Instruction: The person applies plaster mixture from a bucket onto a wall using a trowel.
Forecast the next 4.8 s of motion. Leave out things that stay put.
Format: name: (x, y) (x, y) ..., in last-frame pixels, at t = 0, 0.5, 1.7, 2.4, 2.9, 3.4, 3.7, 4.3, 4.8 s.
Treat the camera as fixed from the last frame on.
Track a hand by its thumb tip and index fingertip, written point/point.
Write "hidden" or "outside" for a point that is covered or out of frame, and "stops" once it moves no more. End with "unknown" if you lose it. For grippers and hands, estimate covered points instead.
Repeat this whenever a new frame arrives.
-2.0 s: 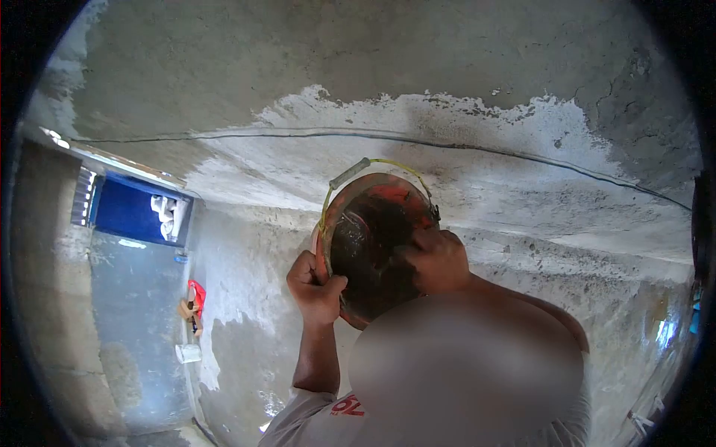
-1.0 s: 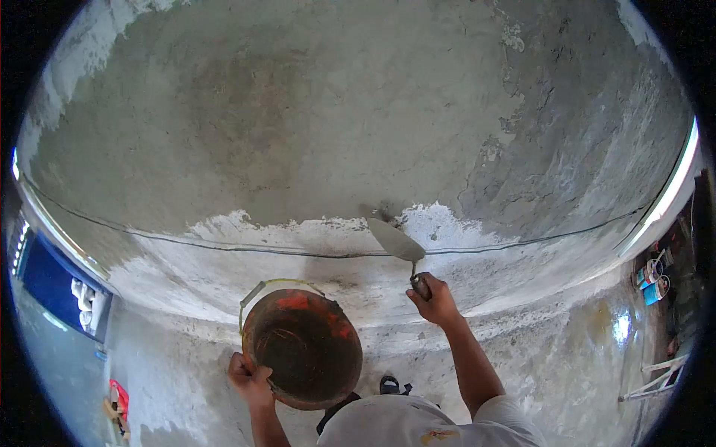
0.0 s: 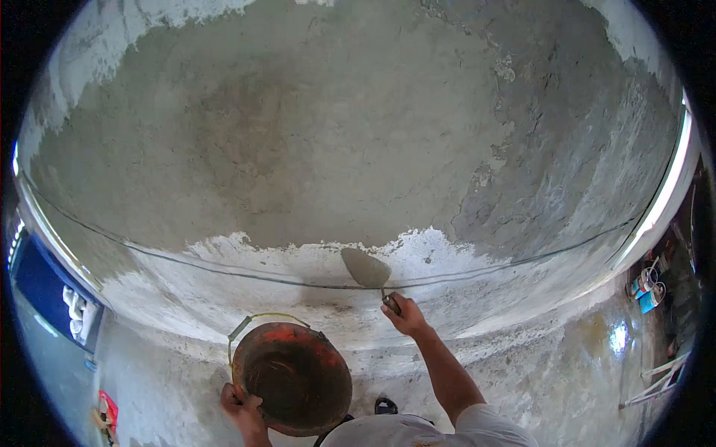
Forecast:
orange bucket with yellow handle: (292, 379) (290, 381) (286, 380) (253, 374) (239, 374) (242, 372) (240, 373) (275, 362) (267, 374)
metal plastering trowel: (371, 274) (382, 276) (294, 373) (247, 375) (241, 377) (244, 385) (264, 365) (381, 289) (358, 261)
left hand: (257, 401)/(239, 403) (257, 402)/(239, 404) (253, 408)/(238, 406) (213, 393)/(200, 387) (208, 389)/(195, 389) (225, 390)/(212, 390) (213, 390)/(199, 391) (243, 382)/(229, 383) (241, 399)/(226, 404)
right hand: (382, 308)/(391, 305) (393, 310)/(401, 308) (340, 358)/(335, 348) (264, 385)/(255, 372) (286, 377)/(278, 364) (277, 402)/(273, 390) (298, 397)/(298, 380) (389, 337)/(398, 324) (384, 297)/(390, 287)

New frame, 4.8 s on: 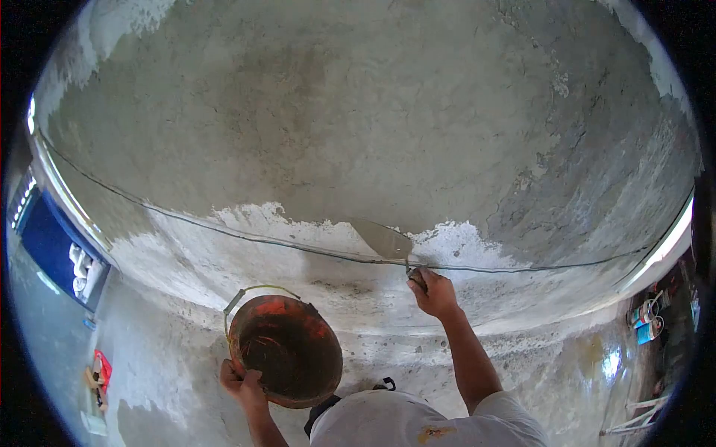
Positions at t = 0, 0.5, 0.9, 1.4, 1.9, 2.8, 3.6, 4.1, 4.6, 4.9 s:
orange bucket with yellow handle: (285, 351) (276, 362) (264, 362) (248, 360) (244, 375) (278, 373) (393, 401) (335, 410) (230, 397) (220, 399)
metal plastering trowel: (389, 246) (378, 255) (417, 265) (342, 326) (262, 385) (313, 392) (398, 400) (346, 416) (253, 383) (240, 382)
left hand: (255, 375)/(239, 378) (247, 385)/(233, 388) (230, 382)/(215, 386) (213, 363)/(204, 368) (219, 364)/(206, 368) (252, 376)/(240, 366) (367, 392)/(347, 380) (309, 405)/(305, 388) (203, 390)/(197, 365) (187, 384)/(184, 360)
right hand: (410, 284)/(417, 276) (395, 293)/(402, 283) (416, 302)/(420, 298) (350, 364)/(359, 353) (285, 406)/(298, 401) (332, 417)/(343, 411) (415, 420)/(428, 407) (377, 444)/(378, 435) (286, 409)/(283, 397) (273, 408)/(268, 395)

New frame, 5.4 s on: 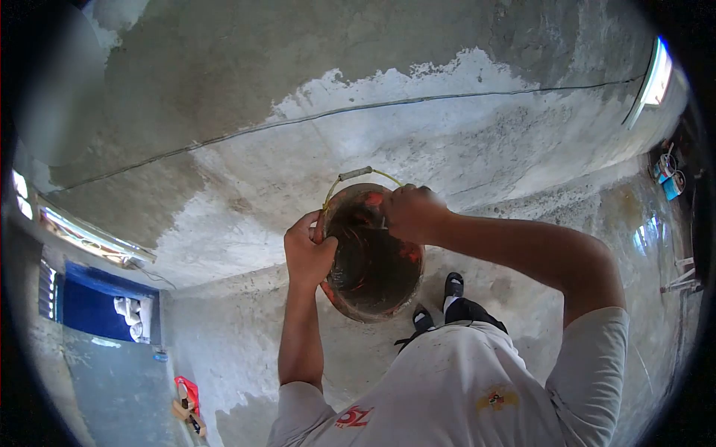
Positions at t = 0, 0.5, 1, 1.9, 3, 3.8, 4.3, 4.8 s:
orange bucket with yellow handle: (370, 253) (446, 222) (489, 179) (423, 152) (441, 152) (400, 166) (389, 189) (393, 176)
metal plastering trowel: (369, 222) (445, 252) (519, 181) (481, 75) (474, 79) (417, 163) (411, 204) (409, 209)
left hand: (329, 239)/(326, 216) (408, 198)/(405, 182) (455, 189)/(435, 169) (393, 161)/(379, 146) (422, 165)/(402, 154) (377, 191)/(355, 179) (365, 217)/(343, 205) (382, 207)/(364, 190)
right hand: (407, 218)/(401, 205) (487, 244)/(475, 237) (553, 202)/(547, 194) (506, 100)/(507, 98) (497, 98)/(499, 98) (454, 161)/(452, 152) (452, 196)/(447, 188) (437, 196)/(429, 188)

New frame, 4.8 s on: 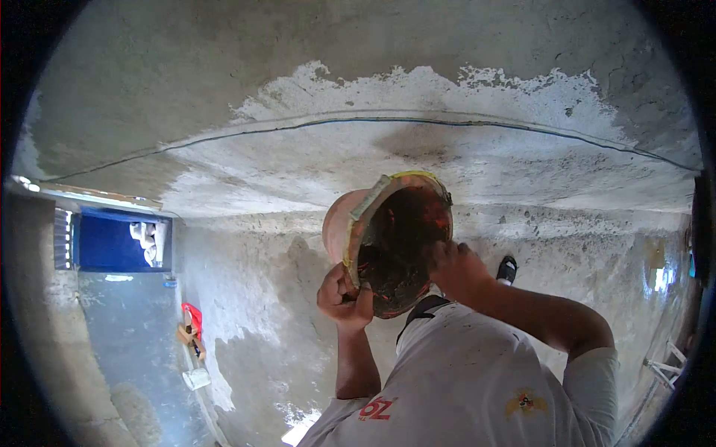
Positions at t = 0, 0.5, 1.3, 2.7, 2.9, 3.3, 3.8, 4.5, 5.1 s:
orange bucket with yellow handle: (389, 242) (386, 234) (476, 229) (454, 241) (452, 242) (455, 239) (432, 240) (376, 257) (364, 263)
metal plastering trowel: (403, 274) (395, 238) (586, 136) (573, 105) (547, 117) (557, 107) (572, 159) (398, 240) (368, 243)
left hand: (361, 286)/(343, 263) (353, 282)/(326, 265) (431, 254)/(411, 229) (411, 270)/(390, 249) (410, 269)/(390, 246) (412, 266)/(391, 244) (390, 266)/(368, 243) (344, 288)/(322, 266) (318, 285)/(302, 260)
right hand: (443, 266)/(438, 252) (437, 279)/(434, 255) (590, 197)/(601, 180) (587, 146)/(581, 157) (567, 158)/(568, 165) (572, 148)/(571, 161) (570, 214)/(571, 204) (443, 229)/(442, 216) (418, 246)/(412, 229)

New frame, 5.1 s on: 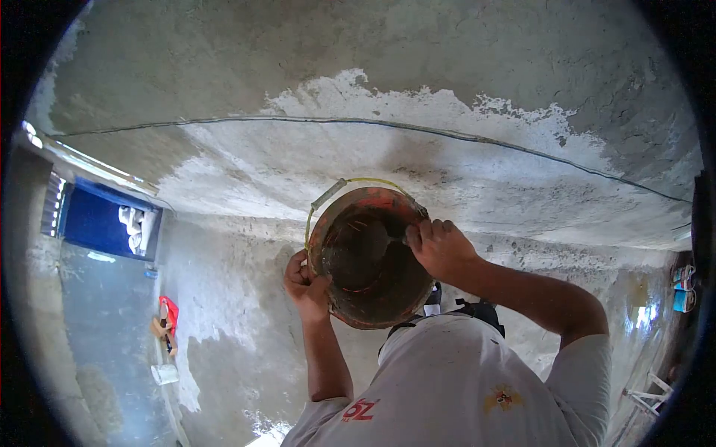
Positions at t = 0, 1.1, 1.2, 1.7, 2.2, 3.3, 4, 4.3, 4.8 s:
orange bucket with yellow handle: (371, 258) (398, 252) (403, 250) (416, 240) (406, 242) (391, 249) (387, 248) (387, 250) (379, 244)
metal plastering trowel: (376, 241) (420, 244) (418, 232) (417, 231) (402, 253) (405, 260) (388, 236) (380, 227) (383, 236)
left hand: (325, 275)/(312, 250) (358, 260)/(345, 234) (361, 259)/(349, 234) (370, 248)/(358, 220) (352, 244)/(346, 215) (340, 252)/(331, 220) (344, 238)/(344, 203) (337, 237)/(338, 202) (338, 230)/(338, 199)
right hand: (421, 249)/(418, 232) (457, 250)/(456, 239) (453, 243)/(454, 232) (451, 237)/(446, 221) (444, 257)/(435, 241) (443, 262)/(432, 245) (426, 243)/(416, 231) (423, 232)/(407, 217) (419, 232)/(416, 228)

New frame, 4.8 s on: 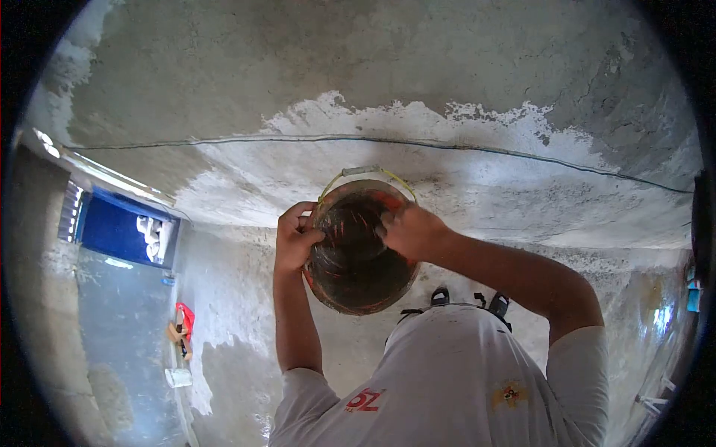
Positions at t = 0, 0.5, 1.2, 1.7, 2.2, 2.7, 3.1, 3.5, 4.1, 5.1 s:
orange bucket with yellow handle: (360, 247) (379, 242) (354, 245) (359, 228) (363, 223) (334, 242) (297, 236) (270, 236) (279, 249) (269, 260)
metal plastering trowel: (366, 240) (385, 261) (364, 256) (406, 237) (428, 227) (403, 173) (368, 137) (378, 113) (360, 130) (375, 89)
left hand: (322, 234)/(323, 208) (360, 224)/(359, 205) (317, 261)/(307, 240) (314, 249)/(298, 224) (310, 244)/(293, 220) (290, 268)/(272, 250) (264, 256)/(252, 240) (245, 251)/(236, 237) (252, 265)/(244, 251) (248, 275)/(240, 262)
right hand: (399, 237)/(397, 233) (418, 255)/(417, 246) (404, 271)/(405, 272) (453, 268)/(452, 247) (463, 268)/(469, 246) (448, 220)/(448, 198) (402, 180)/(408, 163) (410, 153)/(417, 141) (390, 163)/(398, 153) (405, 131)/(414, 120)

